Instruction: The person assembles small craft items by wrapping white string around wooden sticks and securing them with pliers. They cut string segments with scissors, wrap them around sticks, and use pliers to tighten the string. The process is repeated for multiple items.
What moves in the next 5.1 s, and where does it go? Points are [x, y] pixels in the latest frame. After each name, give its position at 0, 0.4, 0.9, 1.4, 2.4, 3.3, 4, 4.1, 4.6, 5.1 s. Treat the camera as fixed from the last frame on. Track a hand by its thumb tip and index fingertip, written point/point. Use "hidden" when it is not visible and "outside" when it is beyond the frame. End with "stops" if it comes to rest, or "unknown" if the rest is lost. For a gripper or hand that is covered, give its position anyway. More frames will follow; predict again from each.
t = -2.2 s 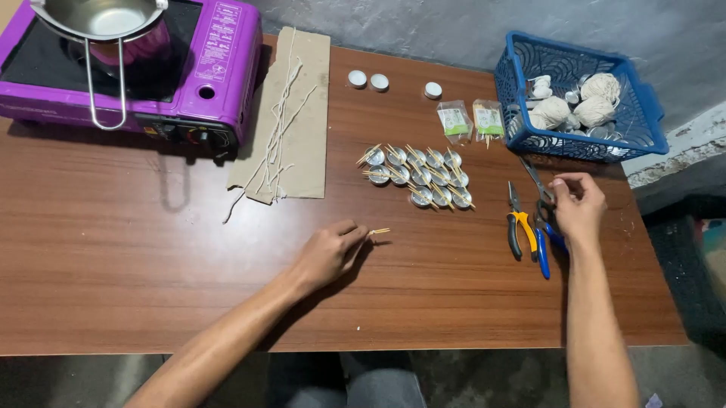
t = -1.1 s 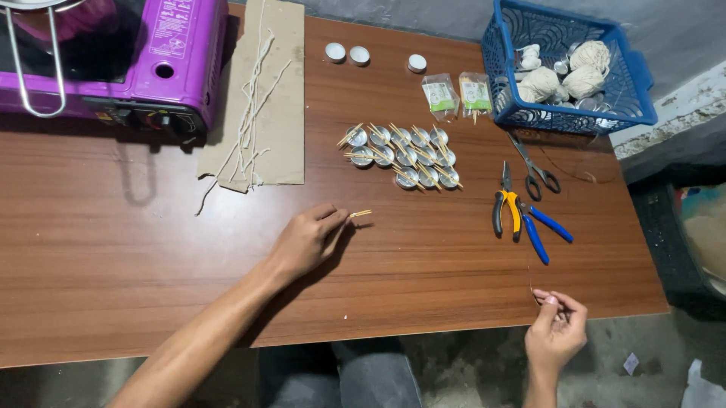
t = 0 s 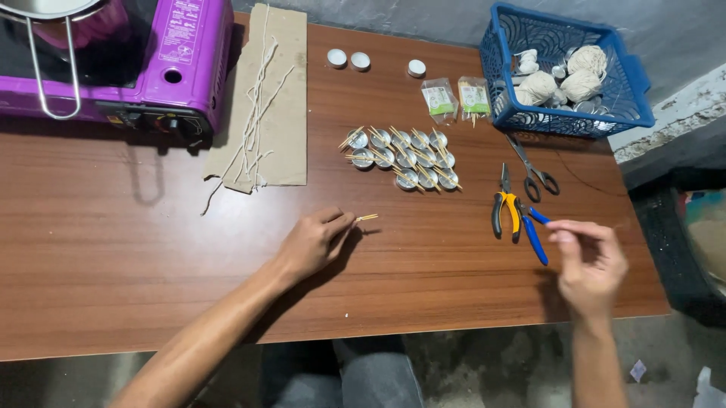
pair of wooden toothpicks with white wick: [365, 218] [367, 218] [363, 212] [366, 222] [368, 228] [370, 227] [367, 238] stops
thin copper wire: [590, 230] [434, 232] [378, 222] [371, 224] [371, 230] [371, 231] [369, 240] stops
left hand: [356, 228]/[355, 227] [353, 227]/[358, 225] [352, 225]/[358, 220] [356, 230]/[360, 230] [358, 234]/[365, 234] [358, 231]/[366, 227] [357, 240]/[366, 245] stops
right hand: [561, 231]/[563, 227] [435, 226]/[433, 230] [375, 222]/[382, 208] [371, 224]/[369, 219] [371, 232]/[367, 224] [370, 233]/[370, 228] [370, 239]/[365, 236] [369, 239]/[365, 234] [368, 241]/[364, 239] [367, 245]/[363, 243]

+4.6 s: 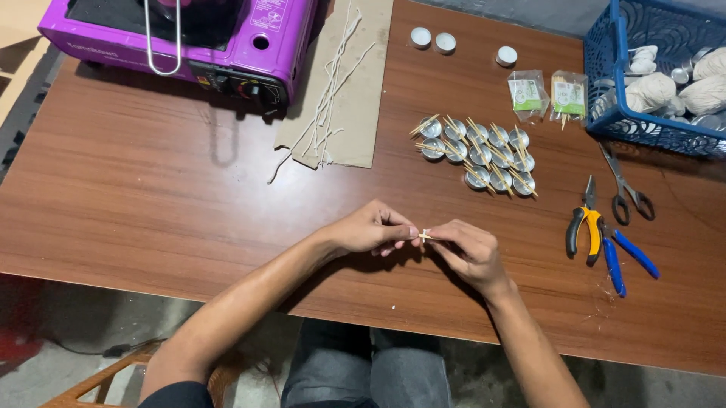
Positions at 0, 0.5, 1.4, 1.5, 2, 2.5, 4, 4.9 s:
pair of wooden toothpicks with white wick: [424, 236] [424, 238] [426, 237] [426, 239] [429, 262] [427, 233] [433, 233] [394, 174]
thin copper wire: [428, 238] [428, 241] [430, 241] [429, 242] [430, 257] [433, 237] hidden hidden
left hand: [415, 234]/[418, 243] [414, 236]/[420, 242] [416, 238]/[426, 239] [415, 238]/[425, 242] [413, 257]/[419, 266] [415, 235]/[423, 240] [420, 234]/[432, 240] [381, 182]/[390, 190]
right hand: [427, 238]/[424, 236] [426, 242]/[422, 240] [428, 241]/[423, 241] [429, 243]/[424, 239] [435, 252]/[430, 254] [435, 243]/[436, 242] [442, 255]/[435, 252] [701, 312]/[696, 307]

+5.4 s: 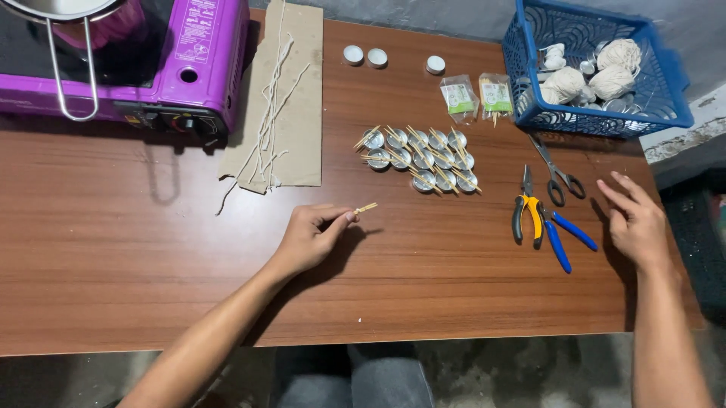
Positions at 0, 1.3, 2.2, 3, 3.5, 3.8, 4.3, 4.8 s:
pair of wooden toothpicks with white wick: [363, 209] [371, 217] [372, 219] [369, 214] [365, 210] [366, 210] [364, 210] [372, 221]
blue-handled wire cutters: [561, 232] [413, 226] [403, 222] [401, 225] [419, 231] [510, 226] [486, 254] [485, 264]
left hand: [351, 216]/[359, 223] [362, 224]/[370, 224] [365, 225]/[371, 227] [361, 221]/[367, 219] [354, 215]/[365, 213] [354, 216]/[362, 213] [352, 216]/[361, 215] [359, 226]/[368, 227]
right hand: [620, 210]/[600, 184] [410, 230]/[418, 204] [401, 229]/[414, 212] [399, 229]/[417, 216] [415, 234]/[426, 209] [499, 229]/[526, 211] [478, 256]/[495, 242] [417, 232]/[413, 223]

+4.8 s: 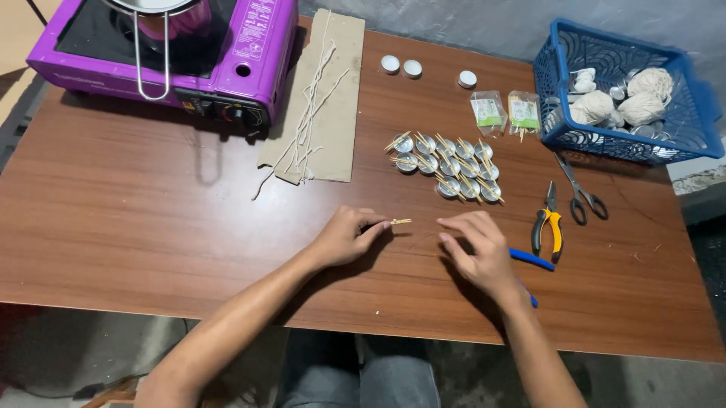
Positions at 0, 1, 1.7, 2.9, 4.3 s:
yellow and black needle-nose pliers: [549, 216] [549, 216] [547, 217] [488, 252] [412, 257]
right hand: [441, 235]/[438, 226] [403, 230]/[405, 226] [535, 234]/[547, 234] [518, 265]/[515, 286] [418, 276]/[405, 287]

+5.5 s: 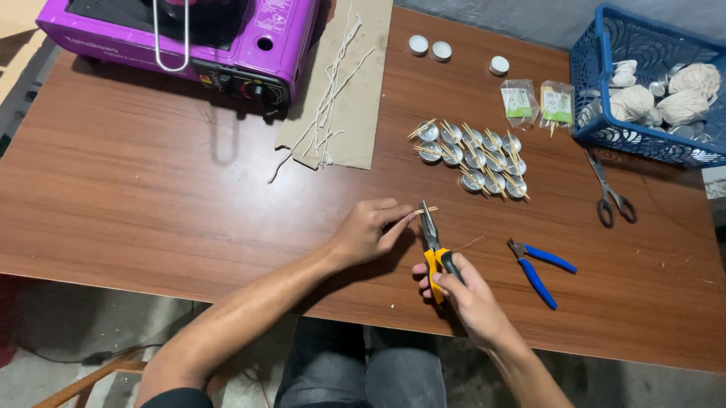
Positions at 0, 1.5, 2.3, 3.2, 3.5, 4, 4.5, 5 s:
pair of wooden toothpicks with white wick: [423, 211] [421, 216] [423, 222] [423, 224] [422, 226] [406, 208] [414, 226] [414, 230]
yellow and black needle-nose pliers: [437, 257] [441, 260] [441, 264] [441, 270] [439, 272] [474, 290] [500, 251] [469, 241]
left hand: [412, 218]/[421, 214] [410, 219]/[419, 220] [411, 226]/[422, 225] [410, 229]/[420, 232] [411, 230]/[419, 235] [392, 210]/[399, 220] [398, 230]/[407, 232] [401, 228]/[411, 232]
right hand: [435, 277]/[426, 264] [440, 292]/[423, 266] [427, 292]/[424, 287] [438, 299]/[422, 286] [434, 300]/[428, 288] [474, 309]/[446, 286] [495, 262]/[493, 231] [473, 244]/[463, 211]

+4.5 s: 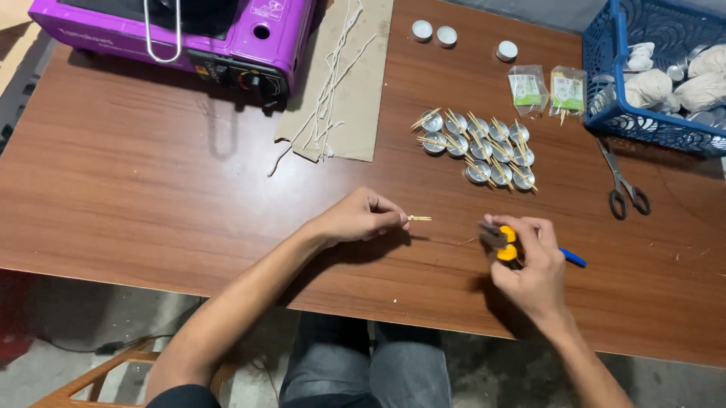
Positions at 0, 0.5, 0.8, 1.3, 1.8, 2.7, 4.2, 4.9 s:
yellow and black needle-nose pliers: [506, 243] [474, 233] stops
right hand: [501, 254]/[499, 222] [479, 235]/[468, 202] [479, 235]/[468, 201] [480, 237]/[467, 203] [479, 233]/[467, 200] [479, 240]/[468, 209] stops

